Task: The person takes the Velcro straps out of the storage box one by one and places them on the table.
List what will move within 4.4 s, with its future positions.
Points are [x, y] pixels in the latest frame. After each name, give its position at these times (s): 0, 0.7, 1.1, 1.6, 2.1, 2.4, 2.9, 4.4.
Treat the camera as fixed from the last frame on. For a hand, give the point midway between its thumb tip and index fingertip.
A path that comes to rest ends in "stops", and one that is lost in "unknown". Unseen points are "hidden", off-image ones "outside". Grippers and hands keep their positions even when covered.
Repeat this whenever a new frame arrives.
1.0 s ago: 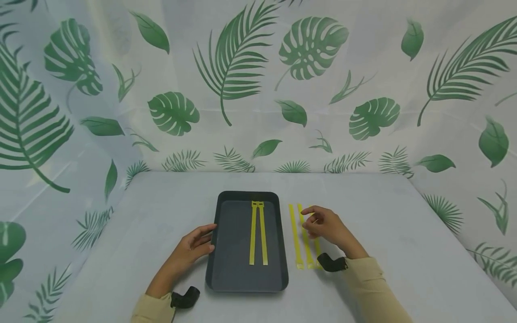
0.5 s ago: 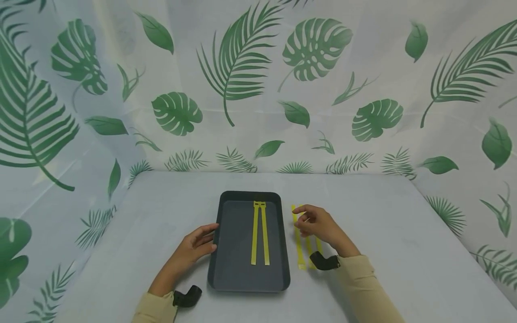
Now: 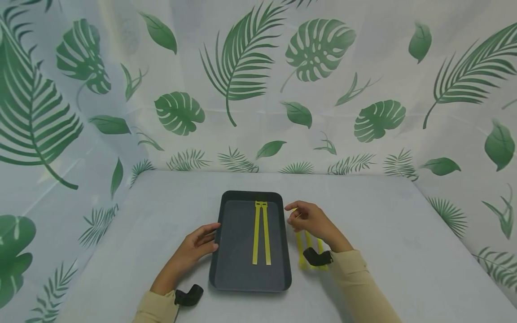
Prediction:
yellow Velcro strap: [257, 233] [257, 233] [257, 233] [257, 233] [257, 233] [257, 233] [255, 234] [245, 216]
right hand: [295, 214] [283, 212] [275, 214] [268, 216] [264, 216] [263, 216] [264, 218] [259, 210]

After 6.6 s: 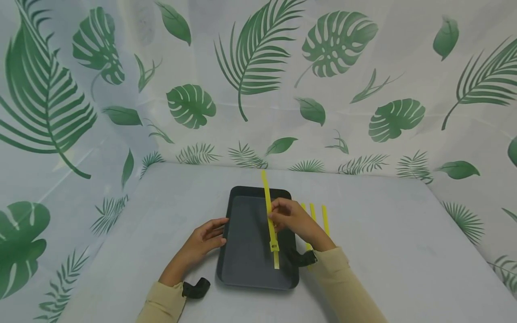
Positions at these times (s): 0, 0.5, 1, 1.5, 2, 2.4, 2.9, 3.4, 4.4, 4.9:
yellow Velcro strap: [270, 212] [279, 218] [287, 224] [301, 227] [315, 231] [323, 234] [334, 236] [344, 238] [350, 240] [345, 235]
right hand: [276, 215] [284, 216] [290, 218] [301, 221] [311, 224] [320, 227] [329, 229] [337, 230] [347, 233] [349, 229]

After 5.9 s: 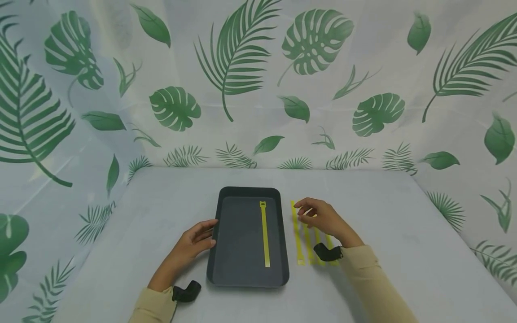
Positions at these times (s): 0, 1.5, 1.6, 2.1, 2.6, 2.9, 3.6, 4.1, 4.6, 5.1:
yellow Velcro strap: [265, 234] [265, 234] [265, 234] [265, 234] [262, 235] [259, 234] [252, 221] [254, 208] [257, 207] [264, 215]
right hand: [304, 213] [271, 216] [271, 217] [275, 219] [274, 222] [272, 223] [265, 219] [265, 212] [267, 211] [271, 211]

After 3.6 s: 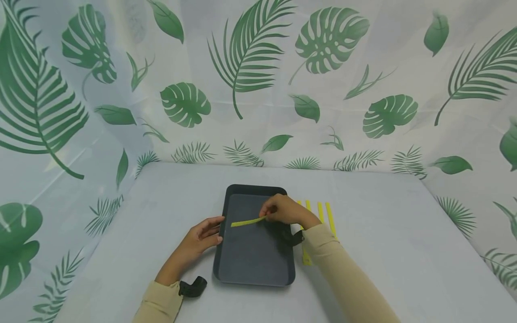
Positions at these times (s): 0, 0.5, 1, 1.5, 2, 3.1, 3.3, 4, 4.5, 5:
yellow Velcro strap: [258, 220] [261, 206] [265, 206] [271, 214] [278, 222] [297, 226] [302, 226] [315, 229] [326, 231] [335, 231]
right hand: [272, 218] [272, 211] [274, 210] [278, 210] [284, 212] [305, 215] [308, 215] [322, 219] [333, 220] [342, 221]

